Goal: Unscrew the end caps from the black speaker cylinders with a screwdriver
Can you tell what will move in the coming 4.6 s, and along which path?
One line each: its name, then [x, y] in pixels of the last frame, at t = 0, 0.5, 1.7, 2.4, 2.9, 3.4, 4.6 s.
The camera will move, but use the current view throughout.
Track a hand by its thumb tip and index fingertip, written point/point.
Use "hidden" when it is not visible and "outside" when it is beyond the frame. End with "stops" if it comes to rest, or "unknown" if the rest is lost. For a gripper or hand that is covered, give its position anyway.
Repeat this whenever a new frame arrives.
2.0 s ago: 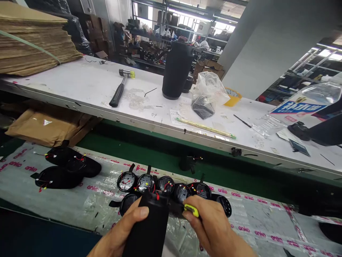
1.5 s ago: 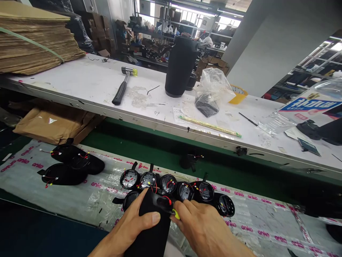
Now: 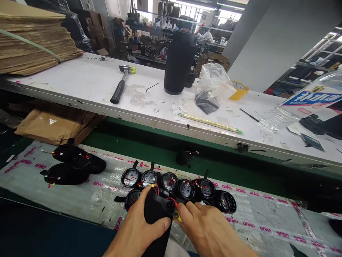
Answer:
yellow and black hand tool: [180, 218] [176, 213] [174, 216] hidden hidden hidden [167, 211]
black speaker cylinder with wires: [155, 223] [153, 222] [152, 221] [155, 218] [159, 216] [161, 217] [155, 216]
left hand: [166, 215]/[156, 186] [159, 212]/[161, 185] [159, 211]/[154, 184] [160, 210]/[150, 184] [162, 210]/[152, 183] [157, 207]/[157, 185] [157, 200]/[151, 184]
right hand: [182, 219]/[180, 220] [175, 214]/[178, 218] [186, 221]/[176, 213] [183, 220]/[175, 213] [178, 220]/[176, 216] [170, 216]/[172, 212] [166, 217]/[166, 214]

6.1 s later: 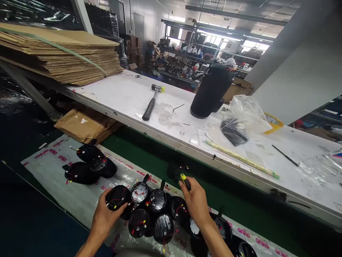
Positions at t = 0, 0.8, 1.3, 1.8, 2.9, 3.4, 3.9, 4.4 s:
yellow and black hand tool: [185, 181] [191, 181] [211, 223] hidden outside [202, 255] [191, 256] outside
black speaker cylinder with wires: [177, 171] [178, 178] [167, 229] [161, 240] [158, 245] stops
left hand: [125, 199]/[111, 188] [113, 195]/[112, 189] [165, 228]/[182, 213] [170, 246]/[173, 207] [170, 253]/[161, 205] [171, 248]/[165, 210] [172, 250]/[166, 209] [170, 255]/[159, 208]
right hand: [180, 182]/[179, 180] [189, 181]/[188, 178] [198, 232]/[193, 219] unknown

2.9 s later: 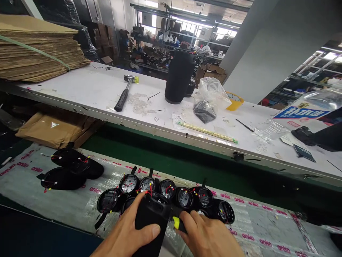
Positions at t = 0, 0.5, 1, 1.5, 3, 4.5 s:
yellow and black hand tool: [178, 223] [183, 218] [174, 222] [175, 224] [187, 214] [180, 220]
left hand: [154, 223]/[147, 190] [153, 218]/[151, 193] [155, 220]/[152, 191] [156, 225]/[146, 193] [154, 217]/[158, 188] [157, 222]/[159, 192]
right hand: [176, 225]/[181, 223] [178, 223]/[177, 219] [171, 223]/[174, 219] [174, 229]/[178, 223] [183, 217]/[179, 207] [180, 226]/[176, 220]

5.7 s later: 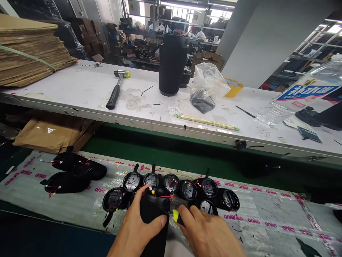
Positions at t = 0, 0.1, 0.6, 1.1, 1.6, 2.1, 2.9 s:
yellow and black hand tool: [178, 217] [178, 218] [174, 216] [188, 212] [183, 204] [180, 206] [184, 220]
black speaker cylinder with wires: [153, 221] [153, 222] [152, 222] [155, 222] [160, 214] [159, 217] [157, 224]
left hand: [162, 212]/[151, 186] [162, 213]/[151, 186] [160, 213]/[148, 186] [161, 209]/[155, 186] [160, 205]/[149, 179] [154, 204]/[157, 185] [168, 224]/[165, 195]
right hand: [185, 222]/[179, 213] [186, 223]/[180, 215] [195, 226]/[181, 216] [182, 214]/[178, 209] [174, 216]/[172, 197] [178, 220]/[168, 201] [191, 225]/[189, 222]

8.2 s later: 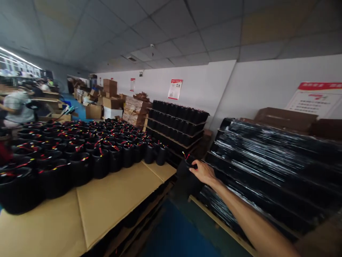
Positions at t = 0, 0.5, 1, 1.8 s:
pair of black speaker cylinders: [188, 178] [178, 165] [177, 162] [175, 163]
right hand: [190, 168]/[192, 164] [178, 160]/[179, 157] [177, 159]/[176, 156] [178, 158]/[175, 156]

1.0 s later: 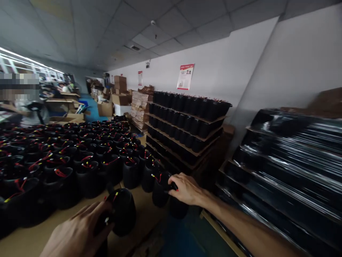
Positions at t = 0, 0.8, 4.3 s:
pair of black speaker cylinders: [170, 196] [167, 195] [143, 204]
pair of black speaker cylinders: [113, 218] [130, 207] [108, 192]
left hand: [111, 216]/[114, 208] [136, 187]/[135, 183] [102, 228]/[98, 217]
right hand: [169, 193]/[168, 185] [170, 192]/[167, 185] [96, 191]/[98, 178]

